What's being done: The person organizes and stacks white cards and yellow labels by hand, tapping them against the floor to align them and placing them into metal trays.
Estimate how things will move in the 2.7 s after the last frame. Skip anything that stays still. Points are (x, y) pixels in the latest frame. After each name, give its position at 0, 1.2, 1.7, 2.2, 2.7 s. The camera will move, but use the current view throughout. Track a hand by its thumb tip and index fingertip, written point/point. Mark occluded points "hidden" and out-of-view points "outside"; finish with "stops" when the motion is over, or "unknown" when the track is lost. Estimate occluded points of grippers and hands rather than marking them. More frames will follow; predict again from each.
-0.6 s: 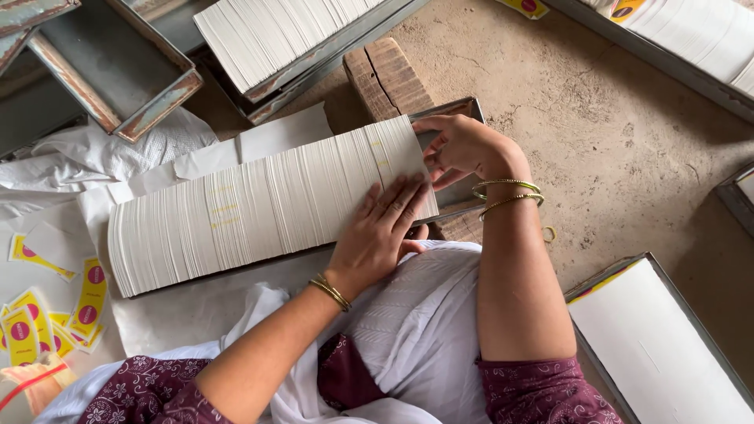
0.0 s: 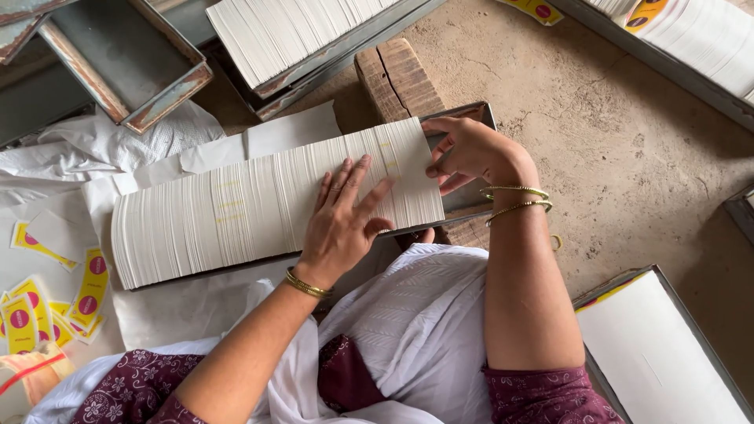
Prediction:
left hand: (392, 221)/(391, 174) (408, 227)/(429, 192) (410, 224)/(404, 170) (412, 225)/(392, 163) (414, 213)/(389, 159)

